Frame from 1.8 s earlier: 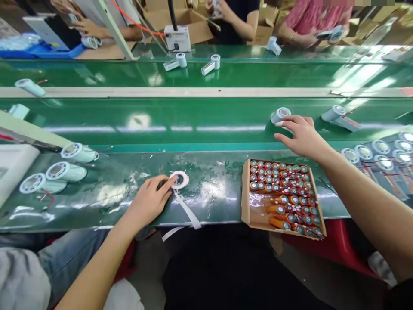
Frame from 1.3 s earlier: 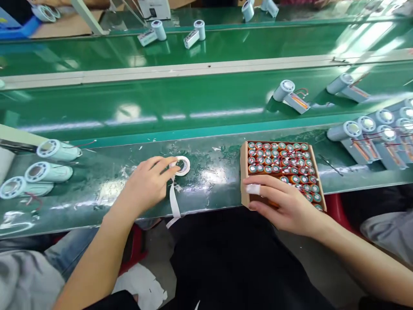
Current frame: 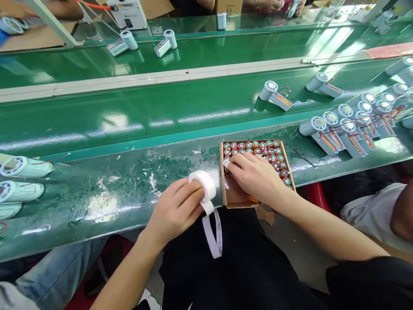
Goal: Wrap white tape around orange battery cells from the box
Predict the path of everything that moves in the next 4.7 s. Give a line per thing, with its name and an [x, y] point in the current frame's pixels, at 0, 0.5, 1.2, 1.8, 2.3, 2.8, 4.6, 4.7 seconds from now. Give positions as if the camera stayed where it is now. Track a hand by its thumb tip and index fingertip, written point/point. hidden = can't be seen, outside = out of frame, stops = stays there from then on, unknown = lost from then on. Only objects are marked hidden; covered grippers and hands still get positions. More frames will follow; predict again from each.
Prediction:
white tape roll: [203, 185] [214, 205] [220, 197] [222, 199] [220, 204] [207, 194] [125, 165] [125, 165]
orange battery cell: hidden [248, 192] [236, 190] [246, 190] [247, 202] [249, 190] hidden [262, 138]
light blue plastic housing: hidden hidden hidden hidden hidden hidden [177, 103] [214, 112]
left hand: [200, 199]/[205, 195] [205, 215]/[213, 212] [210, 209]/[211, 221] [212, 217]/[212, 224] [213, 225]/[214, 223] [205, 212]/[211, 205] [170, 108]/[171, 108] [204, 115]/[209, 116]
right hand: [234, 170]/[231, 169] [242, 199]/[245, 180] [231, 190]/[228, 175] [235, 197]/[228, 177] [239, 184]/[236, 191] [256, 180]/[241, 178] unknown

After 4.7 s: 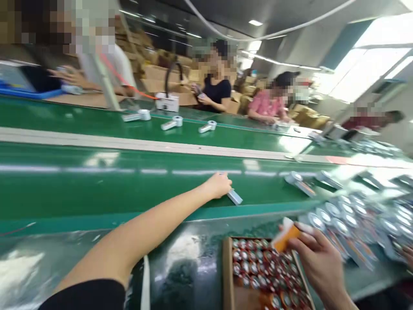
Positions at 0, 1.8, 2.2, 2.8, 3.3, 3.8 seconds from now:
white tape roll: [125, 261] [125, 261] [131, 253] outside outside outside
orange battery cell: [286, 239] [306, 196] stops
light blue plastic housing: [232, 193] [298, 189] stops
right hand: [286, 233]/[289, 226] [297, 178]/[301, 178] unknown

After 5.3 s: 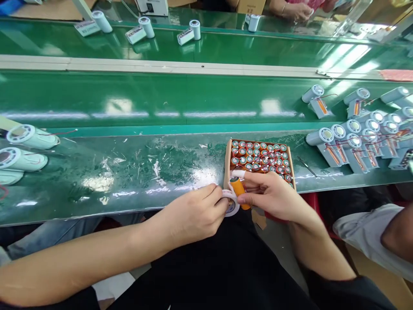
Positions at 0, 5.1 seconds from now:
white tape roll: [228, 203] [178, 194]

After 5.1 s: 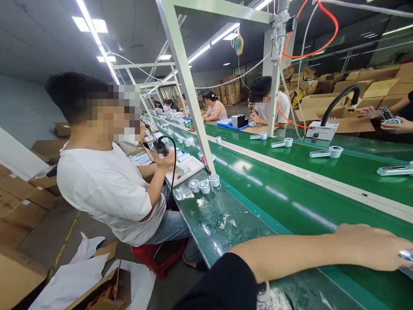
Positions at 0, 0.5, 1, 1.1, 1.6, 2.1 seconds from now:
white tape roll: [262, 292] [269, 280] [287, 303] [285, 300] outside outside

